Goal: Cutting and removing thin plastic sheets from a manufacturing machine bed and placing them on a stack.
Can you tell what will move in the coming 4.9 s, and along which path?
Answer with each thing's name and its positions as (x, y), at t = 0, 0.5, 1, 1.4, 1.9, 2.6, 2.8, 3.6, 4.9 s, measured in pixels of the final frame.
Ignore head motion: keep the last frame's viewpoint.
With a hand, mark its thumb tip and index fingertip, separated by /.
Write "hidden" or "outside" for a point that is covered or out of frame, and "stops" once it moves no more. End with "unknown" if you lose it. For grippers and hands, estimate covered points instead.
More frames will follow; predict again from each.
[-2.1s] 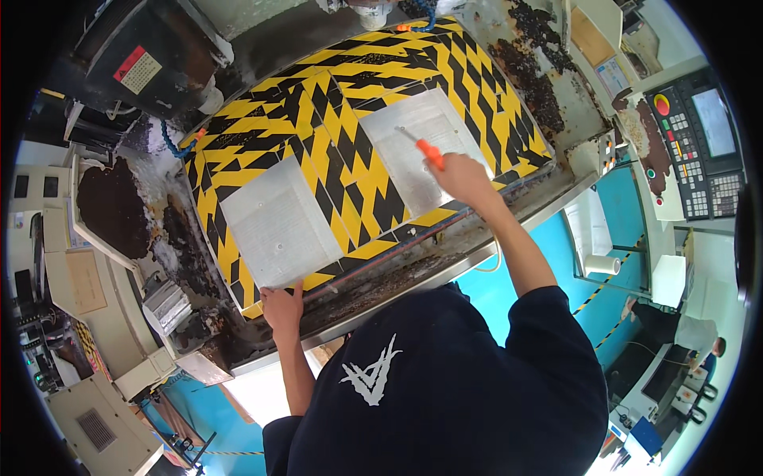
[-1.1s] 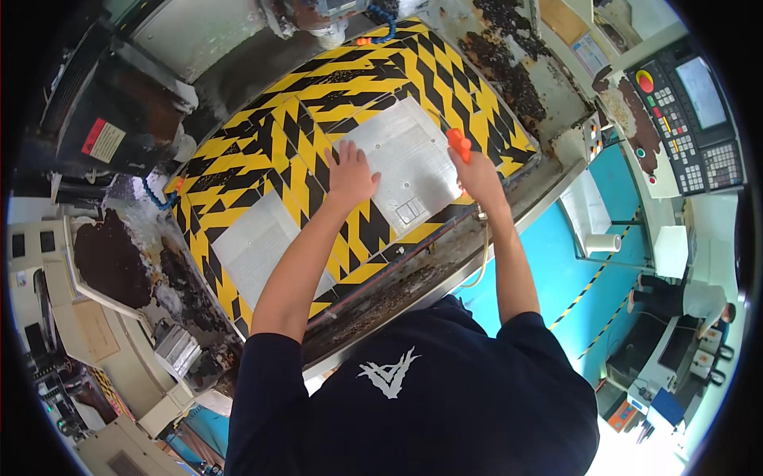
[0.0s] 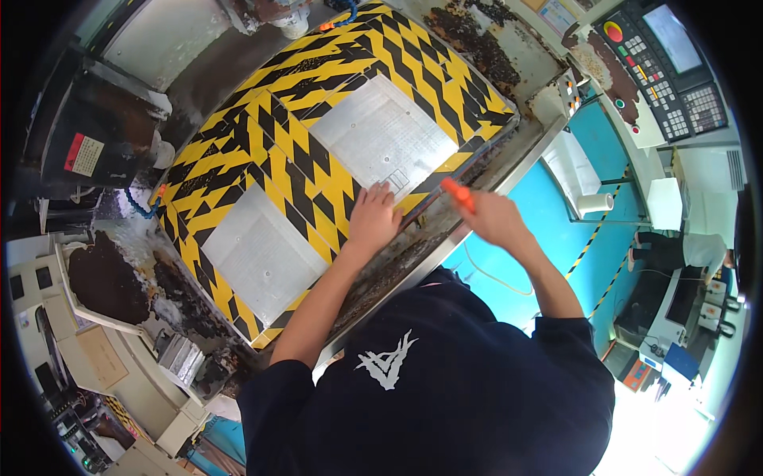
orange air blow gun: (458, 194) (457, 215) (475, 188) (485, 178) (479, 189) (488, 182) (444, 216) (425, 186) (403, 107)
left hand: (401, 212)/(392, 192) (388, 219)/(378, 202) (388, 219)/(378, 203) (388, 219)/(378, 203) (387, 222)/(377, 203) (394, 229)/(385, 206) (392, 229)/(384, 207) (393, 229)/(384, 208) (312, 267)/(308, 262)
right hand: (454, 207)/(477, 215) (457, 221)/(478, 228) (466, 203)/(487, 214) (473, 193)/(493, 205) (476, 197)/(497, 208) (477, 195)/(494, 209) (447, 222)/(468, 231) (432, 184)/(453, 196) (399, 118)/(419, 129)

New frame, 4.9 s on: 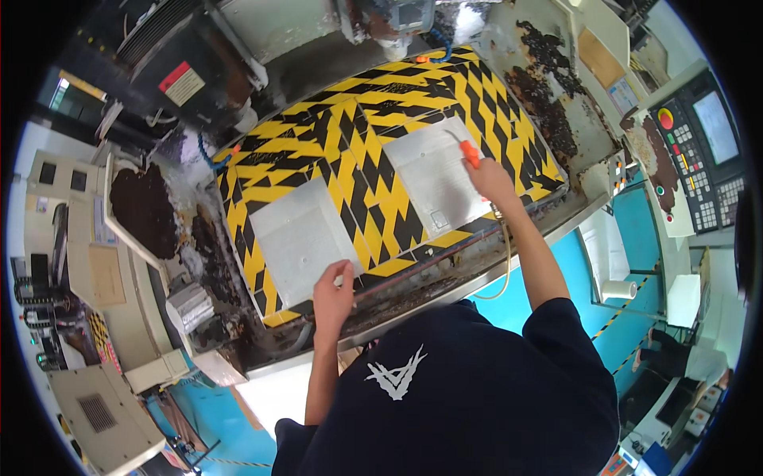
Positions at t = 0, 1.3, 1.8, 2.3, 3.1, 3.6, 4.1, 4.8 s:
orange air blow gun: (470, 154) (328, 217) (362, 200) (450, 159) (360, 192) (316, 247) (394, 366) (567, 164)
left hand: (351, 268)/(348, 263) (351, 379)/(350, 369) (342, 377)/(357, 362) (353, 342)/(363, 327) (348, 371)/(345, 354) (321, 403)/(333, 396) (300, 424)/(295, 424) (309, 429)/(316, 437)
right hand: (464, 161)/(478, 177) (324, 233)/(350, 230) (358, 218)/(381, 225) (448, 169)/(466, 174) (352, 207)/(375, 215) (314, 267)/(338, 274) (395, 403)/(405, 383) (540, 157)/(539, 150)

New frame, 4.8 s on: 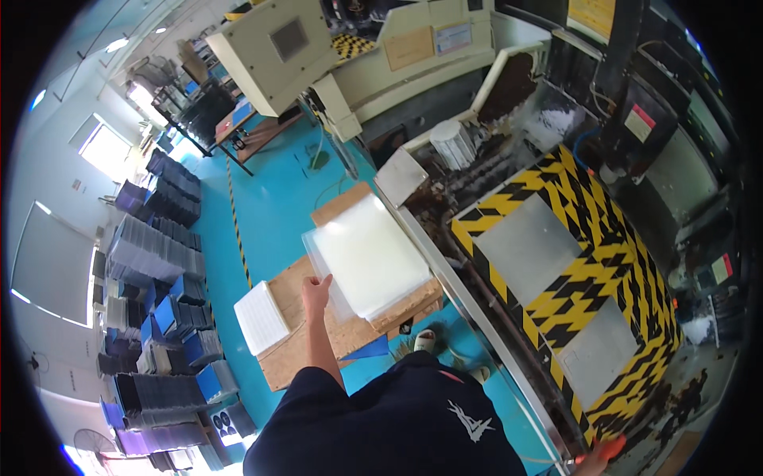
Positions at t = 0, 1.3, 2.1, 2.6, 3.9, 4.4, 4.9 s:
orange air blow gun: (609, 450) (579, 469) stops
clear plastic sheet: (364, 256) (531, 278) (573, 332) (591, 348) stops
clear plastic sheet: hidden (368, 263) (368, 263) (368, 263) (333, 258) (569, 304) (542, 268)
left hand: (329, 276)/(318, 283) (479, 336)/(501, 287) (431, 311)/(442, 306) (274, 270)/(281, 265) (254, 287)/(256, 286) (483, 302)/(488, 289) (494, 268)/(518, 250)
right hand: (614, 424)/(618, 422) (566, 314)/(568, 306) (588, 354)/(589, 355) (607, 370)/(607, 377) (606, 367)/(618, 370) (565, 349)/(570, 330) (556, 318)/(553, 310)

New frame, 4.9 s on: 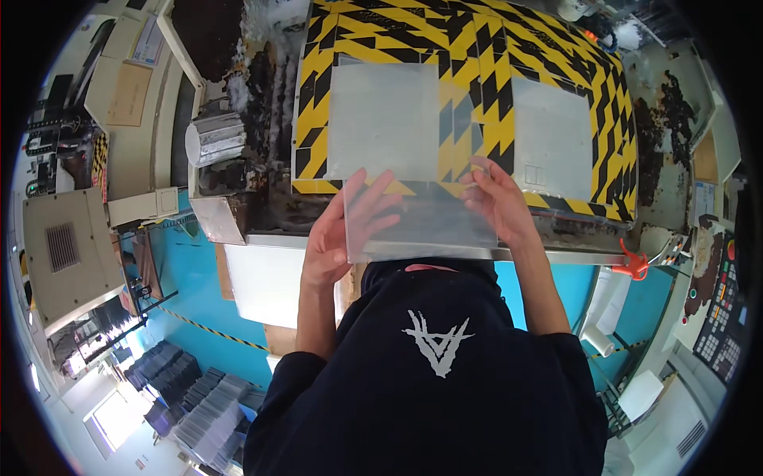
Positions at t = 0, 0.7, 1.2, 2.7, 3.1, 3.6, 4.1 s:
clear plastic sheet: (408, 161) (368, 139) (379, 126) stops
left hand: (348, 253)/(362, 169) (298, 218)/(325, 151) (335, 163)/(329, 143) (327, 174)/(334, 136) (328, 177)/(335, 136) (327, 170)/(335, 136) (329, 170)/(336, 136)
right hand: (481, 170)/(471, 160) (446, 152)/(441, 145) (430, 145)/(448, 129) stops

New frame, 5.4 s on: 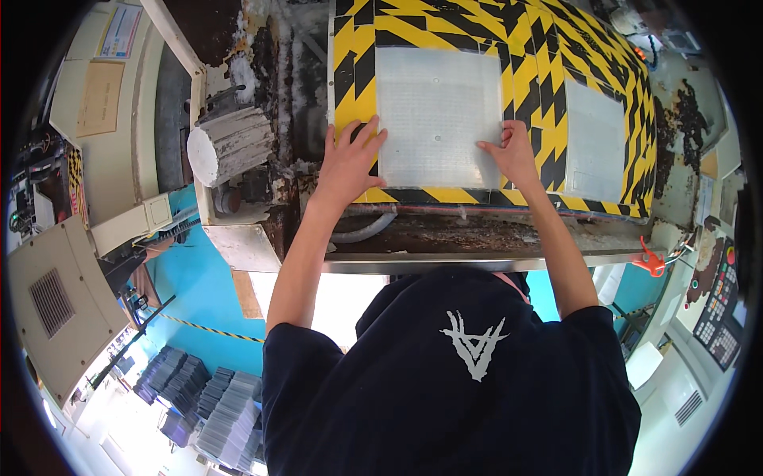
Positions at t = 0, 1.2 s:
right hand: (481, 144)/(505, 126) (495, 161)/(492, 121)

